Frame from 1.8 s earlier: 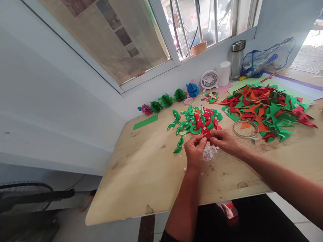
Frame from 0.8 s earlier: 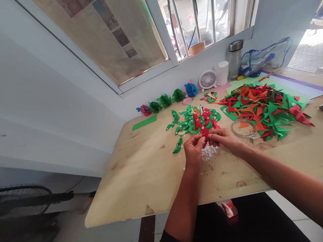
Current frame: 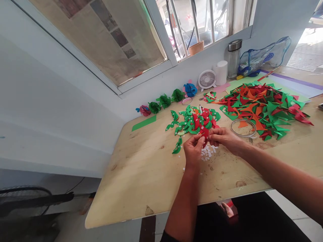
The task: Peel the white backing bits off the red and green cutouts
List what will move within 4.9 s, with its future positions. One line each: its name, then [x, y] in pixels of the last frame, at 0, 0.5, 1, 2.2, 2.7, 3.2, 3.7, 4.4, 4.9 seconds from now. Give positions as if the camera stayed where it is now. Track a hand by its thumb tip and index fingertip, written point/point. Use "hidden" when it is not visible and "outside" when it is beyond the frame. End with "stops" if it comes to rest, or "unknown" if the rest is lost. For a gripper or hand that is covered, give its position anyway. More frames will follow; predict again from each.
red curved paper cutout: [204, 135] [202, 139] [201, 139] [208, 139] [209, 138] [207, 142] [207, 145] [212, 147] [213, 149]
left hand: [205, 137]/[205, 138] [200, 136]/[199, 136] [198, 136]/[197, 136] [206, 138]/[206, 141] [201, 137]/[202, 137] [198, 134]/[200, 134] [202, 136]/[203, 138] [205, 138]/[205, 136] [205, 138]/[207, 137]
right hand: [207, 138]/[211, 142] [206, 150]/[209, 153] [207, 144]/[211, 150] [207, 136]/[208, 137] [207, 134]/[209, 135] [205, 140]/[207, 141] [205, 140]/[204, 142] [206, 139]/[205, 138] [208, 139]/[205, 140]

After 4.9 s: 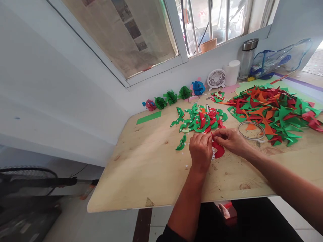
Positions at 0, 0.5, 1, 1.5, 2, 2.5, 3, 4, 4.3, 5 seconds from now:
red curved paper cutout: [219, 149] [219, 150] [219, 151] [219, 150] [220, 151] [220, 148] [220, 145] [220, 147] [216, 143] [221, 137]
left hand: [211, 138]/[213, 137] [209, 137]/[212, 138] [210, 138]/[212, 139] [210, 137]/[212, 137] [209, 138]/[212, 138] [204, 138]/[206, 138] [210, 138]/[214, 140] [217, 142]/[216, 142] [213, 139]/[212, 140] [203, 125]/[201, 123]
right hand: [214, 139]/[210, 140] [213, 139]/[211, 141] [213, 140]/[211, 141] [214, 138]/[211, 140] [214, 139]/[211, 141] [213, 138]/[211, 138] [215, 134]/[214, 135] [217, 135]/[214, 136] [217, 133]/[213, 135] [219, 130]/[217, 131]

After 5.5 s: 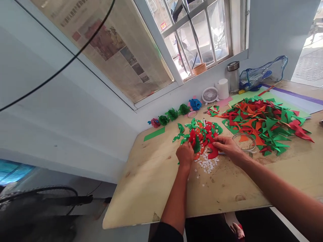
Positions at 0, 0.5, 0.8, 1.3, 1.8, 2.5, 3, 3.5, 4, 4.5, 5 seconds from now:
red paper cutout with white dots: [192, 138] [187, 148] [201, 160] [199, 159] [198, 159] [195, 163] [197, 153] [202, 154] [205, 158] [207, 153] [208, 153]
red paper cutout with white dots: hidden hidden [201, 169] [202, 168] [201, 168] [189, 176] stops
left hand: [189, 144]/[189, 146] [186, 155]/[187, 155] [195, 163]/[196, 162] [201, 162]/[197, 157] [198, 164]/[195, 157] [185, 162]/[183, 156] [199, 154]/[196, 152] [200, 155]/[193, 147] [203, 153]/[196, 146] [207, 151]/[199, 145] [205, 149]/[198, 144]

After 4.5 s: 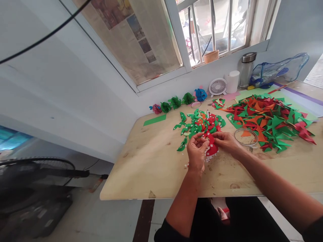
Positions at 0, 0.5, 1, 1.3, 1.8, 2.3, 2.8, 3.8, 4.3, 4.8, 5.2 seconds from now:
left hand: [210, 141]/[202, 134] [208, 139]/[200, 134] [208, 139]/[203, 136] [208, 140]/[207, 141] [210, 144]/[209, 145] [207, 141]/[206, 143] [206, 141]/[205, 142] [205, 141]/[205, 143] [206, 141]/[206, 141] stops

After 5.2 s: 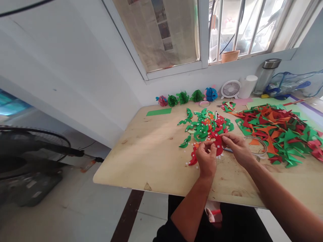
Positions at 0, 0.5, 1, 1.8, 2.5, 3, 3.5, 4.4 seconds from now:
red curved paper cutout: [219, 146] [220, 148] [221, 150] [222, 151] [222, 154] stops
red paper cutout with white dots: [216, 142] [216, 143] [217, 144] [218, 144] [216, 146] [217, 147] [217, 148] [217, 150]
left hand: [214, 144]/[214, 143] [215, 146]/[216, 144] [217, 146]/[214, 138] [218, 148]/[215, 140] [218, 145]/[214, 139] [219, 147]/[216, 141] [219, 148]/[217, 142] [217, 144]/[216, 142]
right hand: [222, 138]/[218, 138] [221, 140]/[220, 140] [221, 140]/[220, 140] [221, 140]/[221, 140] [219, 143]/[218, 143] [218, 144]/[217, 144] stops

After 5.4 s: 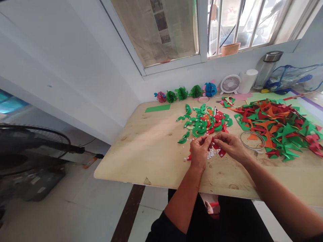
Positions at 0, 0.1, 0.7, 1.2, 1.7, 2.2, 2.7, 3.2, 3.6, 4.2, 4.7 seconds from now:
red curved paper cutout: [221, 150] [222, 151] [222, 151] [223, 152] [224, 151] [223, 149] [217, 145] [217, 145] [218, 141] stops
red paper cutout with white dots: [215, 145] [216, 145] [216, 145] [214, 144] [213, 143] [217, 145] [213, 140] [212, 140] [213, 135] [212, 142] [212, 143]
left hand: [213, 136]/[213, 139] [213, 137]/[214, 138] [214, 136]/[214, 138] [210, 134]/[213, 139] [210, 135]/[213, 141] [218, 143]/[217, 145] [210, 140]/[208, 142] [210, 139]/[209, 142] [222, 149]/[216, 142] [218, 147]/[216, 141] [218, 146]/[215, 141]
right hand: [214, 140]/[213, 143] [214, 140]/[214, 144] [214, 139]/[214, 143] [214, 140]/[215, 143] [215, 138]/[216, 142] [217, 136]/[217, 140] [217, 136]/[215, 142] [215, 138]/[215, 139] [218, 136]/[217, 136] [218, 136]/[215, 134] [218, 137]/[217, 132]

